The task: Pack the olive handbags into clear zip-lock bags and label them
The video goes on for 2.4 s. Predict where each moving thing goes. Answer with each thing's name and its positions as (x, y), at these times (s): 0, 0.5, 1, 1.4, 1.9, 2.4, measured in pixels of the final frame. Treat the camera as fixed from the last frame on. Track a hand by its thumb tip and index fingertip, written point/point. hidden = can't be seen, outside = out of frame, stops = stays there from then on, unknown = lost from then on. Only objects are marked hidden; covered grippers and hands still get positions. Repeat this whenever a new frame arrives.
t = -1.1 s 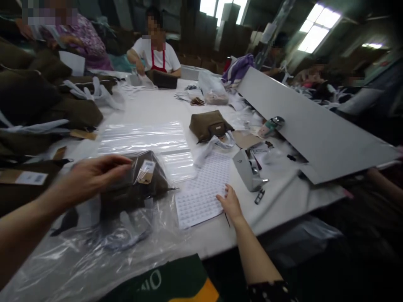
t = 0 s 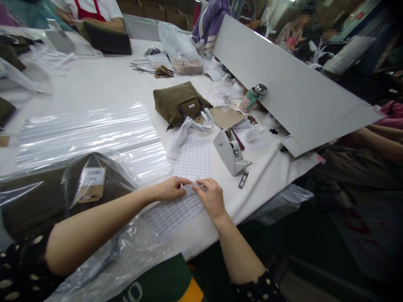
white sheet of small labels: (174, 211) (175, 215) (174, 218) (173, 219) (173, 220) (154, 230)
small white sticker: hidden hidden hidden (195, 183) (194, 183) (132, 192)
left hand: (185, 193)/(194, 188) (188, 194)/(195, 192) (187, 195)/(193, 194) (189, 195)/(195, 196) (187, 193)/(194, 191) (39, 243)/(62, 231)
right hand: (194, 186)/(195, 183) (195, 190)/(196, 188) (194, 192)/(195, 194) (192, 192)/(192, 191) (192, 193)/(193, 195) (127, 196)/(145, 195)

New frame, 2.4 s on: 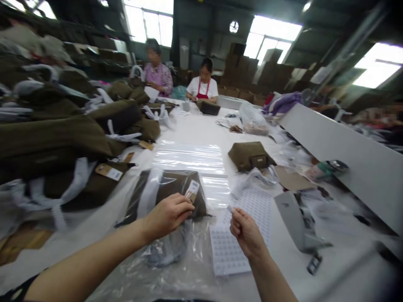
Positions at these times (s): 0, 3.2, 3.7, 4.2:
olive handbag with hang tag: (167, 191) (163, 205) (164, 188) (175, 182)
clear zip-lock bag: (165, 231) (154, 206) (155, 170) (170, 205)
left hand: (190, 213)/(194, 212) (70, 159)/(87, 159) (81, 104)/(88, 108) (115, 226)/(121, 232)
right hand: (232, 210)/(234, 215) (253, 184)/(254, 181) (251, 126)/(251, 126) (221, 223)/(221, 225)

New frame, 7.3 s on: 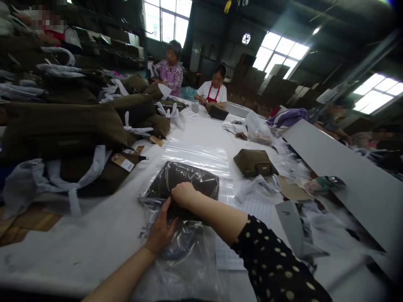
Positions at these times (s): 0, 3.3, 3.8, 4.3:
olive handbag with hang tag: (186, 186) hidden hidden (183, 215)
clear zip-lock bag: (184, 214) hidden hidden (178, 229)

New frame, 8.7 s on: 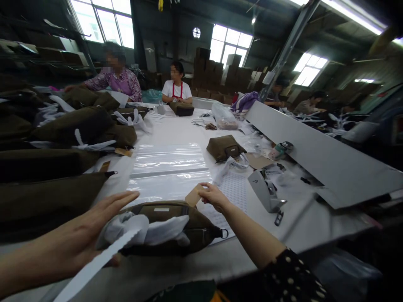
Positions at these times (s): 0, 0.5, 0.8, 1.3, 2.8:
olive handbag with wrapped handles: (165, 226) (161, 244) (160, 247) (161, 243) (162, 198)
right hand: (198, 191)/(199, 185) (198, 207)/(199, 204) (190, 213)/(189, 203) (188, 210)/(193, 197) (166, 205)/(165, 187)

